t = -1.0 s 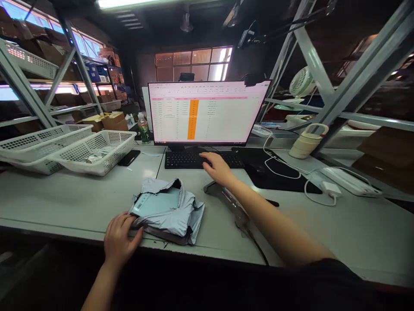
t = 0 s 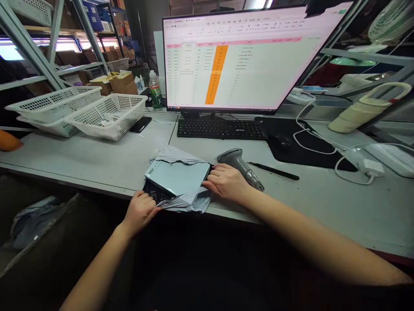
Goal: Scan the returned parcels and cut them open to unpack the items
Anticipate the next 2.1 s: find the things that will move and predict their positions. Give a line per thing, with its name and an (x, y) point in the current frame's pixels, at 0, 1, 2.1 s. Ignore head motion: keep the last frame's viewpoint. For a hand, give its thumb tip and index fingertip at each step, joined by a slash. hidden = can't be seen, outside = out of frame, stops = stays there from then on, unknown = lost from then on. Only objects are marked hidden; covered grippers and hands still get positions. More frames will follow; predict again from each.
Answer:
light gray plastic mailer bag: (184, 186) (188, 183) (198, 164)
light blue product box: (177, 176) (178, 176) (128, 174)
left hand: (159, 205)/(152, 213) (153, 175)/(149, 167) (112, 162)/(120, 162)
right hand: (202, 182)/(211, 185) (191, 208)/(200, 196) (202, 186)/(198, 179)

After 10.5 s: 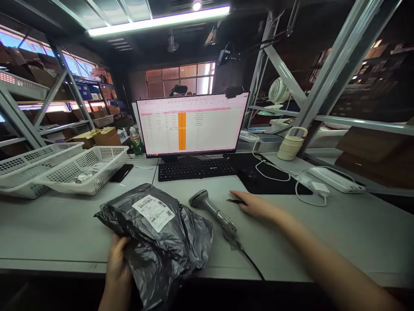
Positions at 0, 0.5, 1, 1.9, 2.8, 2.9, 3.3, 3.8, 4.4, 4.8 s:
dark gray plastic mailer bag: (158, 236) (133, 255) (153, 246) (167, 239) (161, 242) (161, 241) (160, 241) (163, 240) (163, 237) (165, 240)
black utility knife: (238, 202) (240, 204) (196, 232) (188, 219) (160, 244) (159, 244) (164, 246) hidden hidden hidden
left hand: (133, 235)/(126, 221) (98, 188)/(91, 168) (150, 244)/(151, 221) (151, 252)/(147, 251) (149, 247)/(150, 247) (149, 247)/(149, 244) (150, 253)/(146, 261) (147, 253)/(144, 256) (153, 255)/(152, 252) (151, 246)/(151, 246)
right hand: (241, 200)/(230, 189) (230, 194)/(227, 187) (184, 221)/(182, 210) (198, 221)/(188, 206) (177, 239)/(168, 235) (176, 240)/(168, 236) (180, 240)/(173, 237) (174, 246)/(162, 241) (183, 244)/(177, 239) (180, 242)/(172, 233)

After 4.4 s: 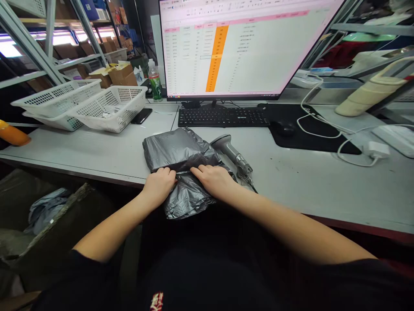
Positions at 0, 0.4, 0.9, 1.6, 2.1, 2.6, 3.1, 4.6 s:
dark gray plastic mailer bag: (183, 168) (185, 170) (183, 172) (183, 173) (184, 173) (205, 186) (208, 193) (182, 215)
brown cardboard box marked 9787: hidden hidden hidden hidden hidden hidden (197, 178) (174, 183)
left hand: (174, 179)/(172, 178) (173, 171)/(173, 172) (170, 178)/(172, 178) (172, 179)/(179, 172) (174, 176)/(179, 177) (173, 185)/(177, 185) (188, 188)/(191, 191) (156, 180)/(147, 167)
right hand: (200, 175)/(195, 172) (199, 172)/(191, 166) (193, 168)/(188, 168) (199, 172)/(194, 171) (195, 174)/(191, 174) (245, 154)/(231, 151) (257, 153)/(252, 145) (191, 210)/(179, 182)

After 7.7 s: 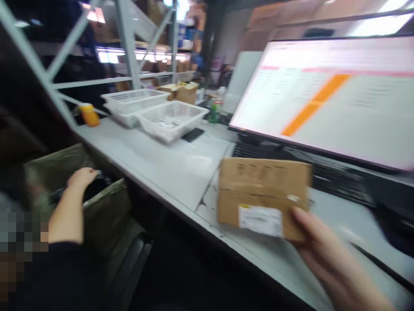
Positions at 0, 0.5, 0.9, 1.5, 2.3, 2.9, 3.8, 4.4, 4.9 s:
gray handheld barcode scanner: (309, 229) (309, 229) (313, 222) (365, 255) stops
brown cardboard box marked 9787: (263, 199) (230, 204) (231, 214) (233, 215) (235, 222) (223, 212) (238, 222) (213, 200) (219, 167)
flat tan beauty product box: hidden hidden hidden hidden hidden hidden (240, 217) (224, 200) (224, 202)
left hand: (106, 161)/(102, 168) (210, 194)/(205, 176) (206, 188)/(214, 179) (206, 189)/(218, 178) (200, 253)/(193, 230) (208, 212)/(218, 192) (214, 180)/(213, 168) (178, 161)/(179, 152) (170, 156)/(184, 154)
right hand: (274, 201)/(264, 194) (256, 225)/(243, 225) (308, 241)/(319, 218) (258, 214)/(254, 195) (268, 195)/(258, 189) (237, 239)/(226, 204) (262, 291)/(256, 266) (267, 252)/(242, 233) (291, 174)/(281, 170)

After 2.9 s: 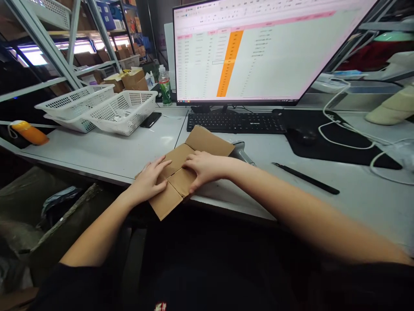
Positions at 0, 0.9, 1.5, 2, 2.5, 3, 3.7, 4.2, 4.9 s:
gray handheld barcode scanner: (241, 153) (241, 153) (241, 153) (241, 153) (241, 153) (241, 155) (241, 156) (234, 146) (210, 136)
brown cardboard box marked 9787: (178, 175) (186, 177) (163, 168) (159, 140) (175, 156) (163, 128) (99, 155) (92, 153) (92, 153)
flat tan beauty product box: hidden (186, 172) (166, 164) (170, 165) (174, 167) (177, 168) stops
left hand: (166, 179)/(171, 161) (164, 152)/(164, 143) (129, 147)/(130, 140) (113, 144)/(132, 139) (150, 159)/(150, 152) (127, 140)/(132, 136) (91, 174)/(103, 165) (116, 175)/(112, 155) (168, 174)/(166, 163)
right hand: (192, 190)/(183, 168) (207, 215)/(205, 202) (195, 187)/(177, 181) (208, 125)/(204, 125) (212, 146)/(205, 147) (223, 118)/(207, 121) (231, 151)/(234, 133) (227, 148)/(233, 130) (203, 141)/(206, 116)

